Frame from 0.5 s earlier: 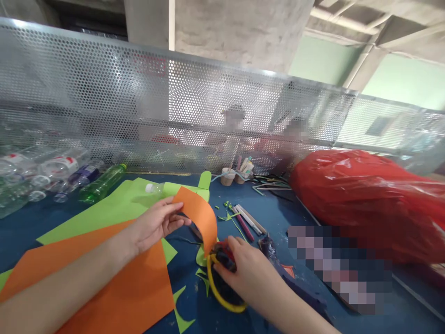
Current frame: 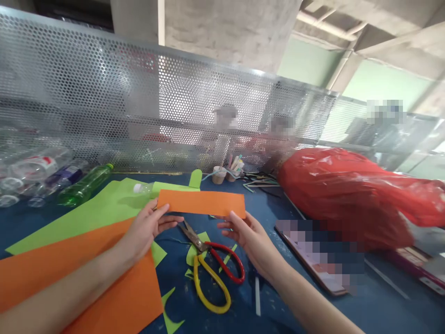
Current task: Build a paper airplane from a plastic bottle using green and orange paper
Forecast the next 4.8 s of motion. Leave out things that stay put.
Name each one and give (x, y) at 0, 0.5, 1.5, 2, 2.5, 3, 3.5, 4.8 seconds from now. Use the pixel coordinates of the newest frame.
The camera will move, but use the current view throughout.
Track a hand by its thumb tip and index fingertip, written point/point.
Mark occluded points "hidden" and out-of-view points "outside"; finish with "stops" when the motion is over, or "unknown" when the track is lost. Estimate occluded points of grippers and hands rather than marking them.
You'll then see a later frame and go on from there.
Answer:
orange paper strip: (202, 203) (204, 217) (196, 240) (197, 231) (197, 230) (197, 230) (188, 243) (190, 283)
left hand: (173, 204)/(165, 204) (182, 215)/(181, 214) (196, 238)/(200, 228) (194, 233)/(197, 220) (192, 236)/(195, 222) (195, 234)/(197, 221) (190, 221)/(192, 221) (201, 247)/(205, 257)
right hand: (229, 211)/(222, 208) (231, 212)/(230, 211) (199, 265)/(195, 245) (196, 249)/(201, 253) (197, 250)/(201, 253) (197, 251)/(200, 253) (191, 267)/(199, 270) (200, 247)/(207, 254)

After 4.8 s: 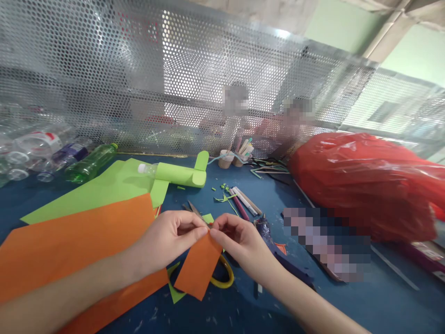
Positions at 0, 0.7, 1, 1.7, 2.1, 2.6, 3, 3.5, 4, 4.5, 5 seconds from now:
red and yellow scissors: (221, 260) (221, 260) (221, 260) (221, 260) (221, 260) (221, 260) (213, 242) (221, 217) (230, 227) (228, 241) (226, 241)
orange paper strip: (199, 264) (200, 256) (203, 248) (203, 242) (204, 242) (205, 236) (186, 204) (169, 183) (174, 186) (172, 185) (175, 192)
left hand: (209, 229)/(212, 238) (206, 221)/(207, 228) (204, 222)/(202, 230) (205, 241)/(203, 245) (206, 239)/(205, 243) (207, 230)/(207, 232) (189, 198)/(191, 203) (171, 176)/(173, 177) (175, 180)/(177, 180) (174, 179)/(174, 178) (177, 185)/(178, 184)
right hand: (207, 228)/(214, 235) (213, 221)/(214, 227) (215, 214)/(215, 220) (217, 214)/(217, 217) (218, 214)/(219, 219) (223, 208)/(222, 222) (214, 252)/(224, 244) (213, 225)/(219, 224) (234, 220)/(212, 238) (241, 216)/(218, 264) (236, 216)/(219, 266)

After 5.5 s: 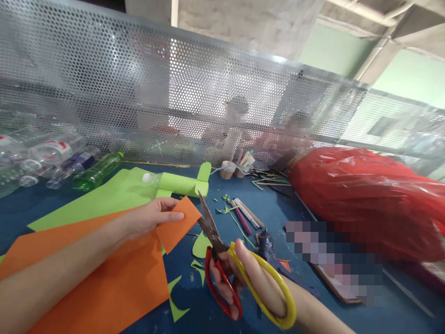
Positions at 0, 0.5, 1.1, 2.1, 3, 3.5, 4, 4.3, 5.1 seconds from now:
left hand: (186, 216)/(192, 212) (187, 214)/(191, 218) stops
right hand: (234, 234)/(222, 289) (228, 244)/(218, 296) (233, 239)/(220, 292) (244, 230)/(240, 293) (243, 234)/(235, 296) (239, 234)/(237, 289) (241, 234)/(235, 287) (239, 234)/(236, 286) (237, 235)/(235, 288)

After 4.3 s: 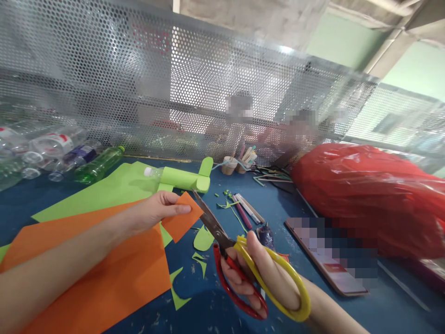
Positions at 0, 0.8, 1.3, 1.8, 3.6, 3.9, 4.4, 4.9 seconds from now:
right hand: (242, 227)/(238, 278) (240, 228)/(237, 280) (242, 228)/(240, 281) (242, 229)/(235, 282) (240, 232)/(232, 286) (239, 234)/(232, 286) (237, 232)/(232, 283) (236, 231)/(233, 282)

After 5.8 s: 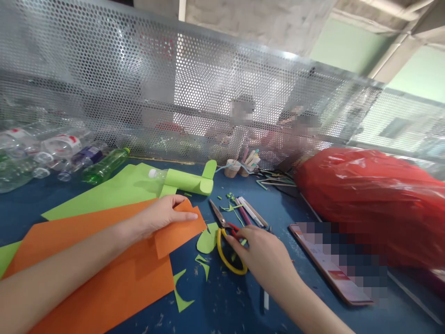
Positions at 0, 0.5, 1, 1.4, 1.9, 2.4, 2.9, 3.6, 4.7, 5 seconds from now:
orange paper strip: (181, 230) (204, 238) (207, 236) (209, 231) (200, 261) (209, 282) stops
orange paper offcut: hidden (170, 235) hidden hidden hidden hidden hidden hidden (131, 224) (131, 224)
green paper-covered bottle airplane: (184, 181) (184, 181) (183, 181) (183, 182) (209, 180) (209, 192) (204, 192) (214, 200) (225, 207) (225, 206)
blue hot glue gun: (273, 254) (273, 254) (273, 254) (273, 254) (273, 254) (273, 254) (281, 266) (316, 292) (242, 245) (246, 243)
left hand: (202, 216)/(191, 215) (199, 223)/(183, 227) (167, 182)/(168, 173) (166, 191)/(169, 170) (186, 193)/(189, 161) (191, 211)/(188, 186) (188, 209)/(181, 187) (192, 219)/(190, 201) (188, 225)/(199, 210) (189, 224)/(198, 209)
right hand: (228, 234)/(234, 240) (225, 228)/(225, 230) (228, 228)/(230, 229) (230, 225)/(232, 227) (221, 245)/(227, 245) (232, 259)/(237, 258) (295, 283)/(280, 260) (273, 275)/(271, 276) (230, 247)/(226, 243) (232, 247)/(228, 233)

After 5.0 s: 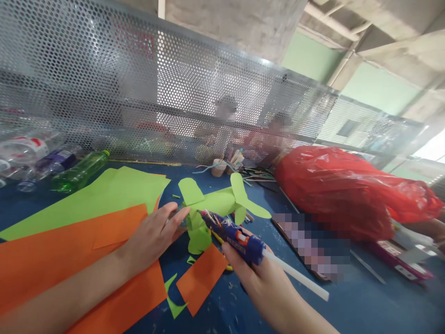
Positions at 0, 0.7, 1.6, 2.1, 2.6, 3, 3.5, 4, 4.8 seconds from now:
orange paper strip: (202, 279) (202, 279) (202, 279) (202, 279) (202, 279) (202, 279) (195, 288) (203, 274) (211, 211)
green paper-covered bottle airplane: (214, 205) (214, 206) (214, 206) (213, 206) (206, 200) (201, 195) (202, 197) (203, 197) (204, 200)
blue hot glue gun: (236, 238) (235, 243) (244, 241) (251, 233) (258, 255) (262, 268) (258, 248) stops
left hand: (180, 227)/(188, 210) (180, 226)/(188, 212) (181, 227)/(189, 214) (180, 227)/(189, 214) (180, 220)/(183, 203) (179, 215)/(178, 197) (180, 218)/(179, 198) (180, 217)/(179, 198) (179, 223)/(186, 202)
right hand: (223, 244)/(218, 231) (222, 248)/(214, 241) (231, 245)/(223, 236) (238, 234)/(231, 234) unknown

